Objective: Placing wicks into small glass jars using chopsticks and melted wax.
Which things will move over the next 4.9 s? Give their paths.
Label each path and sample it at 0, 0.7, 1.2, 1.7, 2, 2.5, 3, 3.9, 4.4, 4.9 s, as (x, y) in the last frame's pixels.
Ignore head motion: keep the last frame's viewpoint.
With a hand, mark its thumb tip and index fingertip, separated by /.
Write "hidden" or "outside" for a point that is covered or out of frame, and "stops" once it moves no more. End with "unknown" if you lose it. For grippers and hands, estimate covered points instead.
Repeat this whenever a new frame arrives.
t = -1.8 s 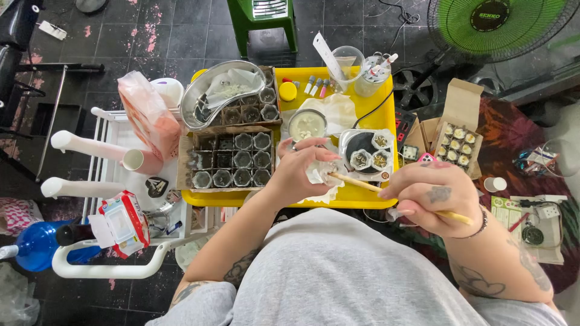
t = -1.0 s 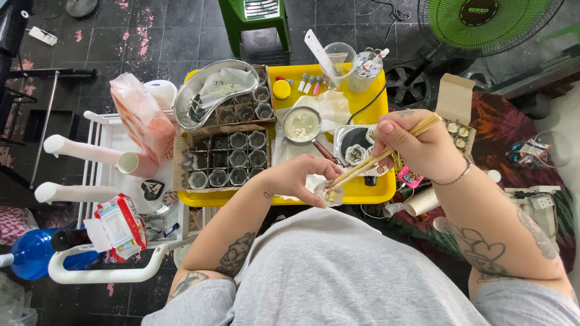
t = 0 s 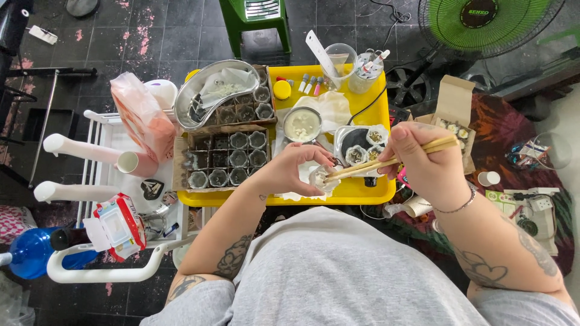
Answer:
wooden chopsticks: (390, 160) (396, 151) (381, 179) (374, 187) (379, 178) (390, 161) (368, 188) (361, 193) (360, 202) (359, 211)
small hexagonal glass jar: (324, 179) (317, 158) (317, 150) (317, 144) (316, 143) (313, 138) (314, 141) (315, 148) stops
left hand: (319, 198)/(327, 172) (325, 171)/(315, 151) (329, 155)/(310, 145) (324, 142)/(310, 146) (324, 140)/(309, 146) (323, 142)/(309, 139) (321, 142)/(306, 141) (326, 156)/(307, 143) (324, 153)/(307, 144) (324, 151)/(309, 145)
right hand: (399, 131)/(388, 153) (430, 127)/(409, 151) (401, 175)/(389, 184) (392, 184)/(380, 191) (401, 166)/(385, 173) (429, 146)/(398, 166) (386, 194)/(381, 196) (356, 204)/(368, 203) (350, 225)/(364, 214) (352, 243)/(367, 230)

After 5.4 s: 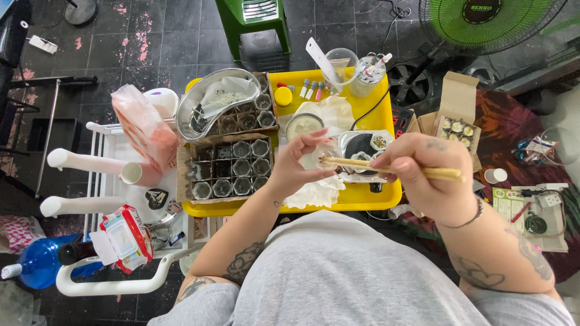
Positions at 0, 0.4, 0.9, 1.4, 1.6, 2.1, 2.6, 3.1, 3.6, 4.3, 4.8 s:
wooden chopsticks: (388, 168) (389, 146) (388, 149) (392, 145) (396, 142) (402, 154) (400, 169) (402, 177) (439, 132) (466, 137) (466, 142)
small hexagonal glass jar: (324, 158) (336, 191) (332, 189) (331, 179) (330, 176) (322, 165) (322, 165) (325, 161) (350, 152) (347, 127) (353, 126)
left hand: (332, 174)/(324, 147) (326, 205)/(348, 175) (324, 205)/(337, 182) (327, 195)/(333, 168) (328, 193)/(333, 165) (330, 182)/(323, 155) (330, 179)/(322, 155) (334, 174)/(327, 153) (356, 168)/(351, 141) (353, 137)/(357, 112) (357, 136)/(363, 104)
right hand: (394, 157)/(386, 167) (398, 118)/(409, 142) (384, 117)/(381, 148) (394, 107)/(389, 136) (408, 103)/(395, 132) (428, 125)/(406, 151) (419, 151)/(404, 168) (411, 174)/(405, 181) (494, 99)/(477, 126) (524, 111)/(503, 133) (526, 121)/(503, 142)

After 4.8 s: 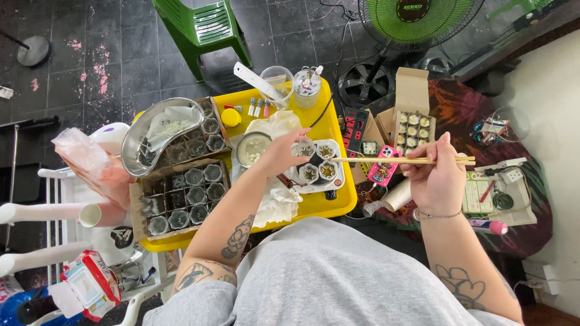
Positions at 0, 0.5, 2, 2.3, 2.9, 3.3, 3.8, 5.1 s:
wooden chopsticks: (402, 160) (400, 164) (359, 178) (358, 179) (354, 182) (355, 194) (346, 189) (351, 173)
small hexagonal glass jar: (309, 174) (309, 174) (307, 176) (307, 177) (308, 183) (301, 199) (285, 197) (282, 199)
left hand: (307, 161)/(308, 128) (297, 163)/(305, 121) (312, 189)/(296, 171) (311, 190)/(299, 174) (312, 192)/(303, 177) (305, 211)/(294, 190) (287, 211)/(274, 187) (283, 217)/(281, 189)
right hand: (450, 136)/(434, 158) (448, 143)/(430, 163) (384, 157)/(373, 176) (383, 156)/(372, 176) (371, 164)/(362, 181) (374, 174)/(374, 198) (373, 162)/(370, 190) (379, 137)/(366, 165)

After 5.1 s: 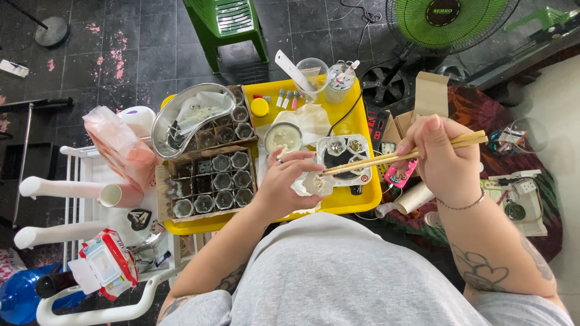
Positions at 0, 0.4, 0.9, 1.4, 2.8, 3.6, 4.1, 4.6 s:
wooden chopsticks: (402, 156) (396, 168) (390, 176) (385, 182) (402, 162) (392, 167) (391, 169) (379, 173)
small hexagonal glass jar: (317, 183) (312, 173) (306, 166) (306, 165) (307, 164) (304, 158) (300, 156) (298, 150)
left hand: (319, 200)/(320, 172) (316, 181)/(312, 165) (314, 170)/(302, 164) (312, 169)/(302, 169) (318, 175)/(293, 160) (318, 168)/(290, 158) (315, 166)/(286, 160) (315, 160)/(284, 151)
right hand: (438, 120)/(418, 150) (427, 140)/(404, 166) (439, 156)/(416, 181) (427, 167)/(404, 187) (469, 136)/(435, 164) (454, 143)/(428, 164) (456, 147)/(424, 172) (441, 157)/(413, 174)

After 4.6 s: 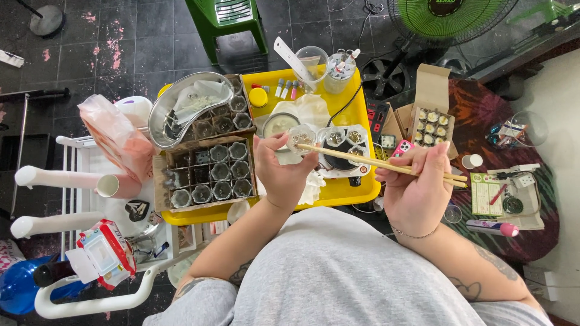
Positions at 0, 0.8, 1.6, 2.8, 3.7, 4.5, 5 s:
wooden chopsticks: (382, 165) (391, 184) (385, 165) (314, 174) (318, 181) stops
small hexagonal glass jar: (301, 140) (311, 158) (313, 170) (290, 185) stops
left hand: (317, 152)/(286, 141) (320, 168)/(303, 161) (323, 183)/(307, 160) (299, 194)/(293, 177) (294, 172)/(256, 139) (294, 154)/(267, 109) (289, 190)/(244, 126)
right hand: (447, 148)/(418, 165) (419, 181)/(405, 191) (396, 138)/(387, 162) (306, 164)/(308, 170) (312, 174)/(321, 183) (313, 171)/(321, 180) (313, 170)/(317, 180)

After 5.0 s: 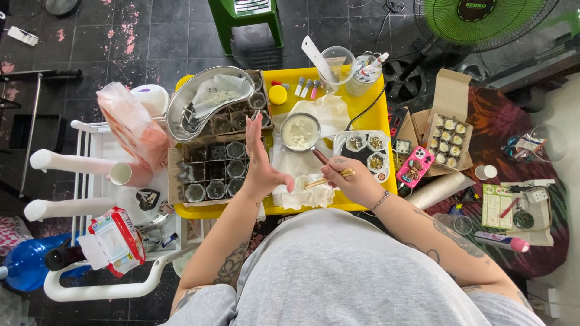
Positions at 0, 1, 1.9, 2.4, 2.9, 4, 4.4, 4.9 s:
wooden chopsticks: (329, 178) (332, 175) (398, 169) (395, 175) (392, 172) (371, 172) (362, 172) (370, 174)
small hexagonal glass jar: (302, 184) (294, 183) (326, 183) (324, 179) (323, 177) (300, 189) (296, 191) (300, 185)
left hand: (298, 189)/(257, 121) (302, 193)/(291, 176) (326, 203)/(328, 177) (326, 193)/(325, 170) (327, 190)/(323, 168) (300, 208)/(302, 183) (295, 212)/(298, 187) (301, 205)/(303, 179)
right hand: (323, 170)/(326, 180) (333, 163)/(332, 175) (419, 144)/(407, 170) (410, 152)/(406, 178) (401, 150)/(391, 170) (404, 138)/(394, 165) (391, 141)/(384, 165) (406, 150)/(393, 172)

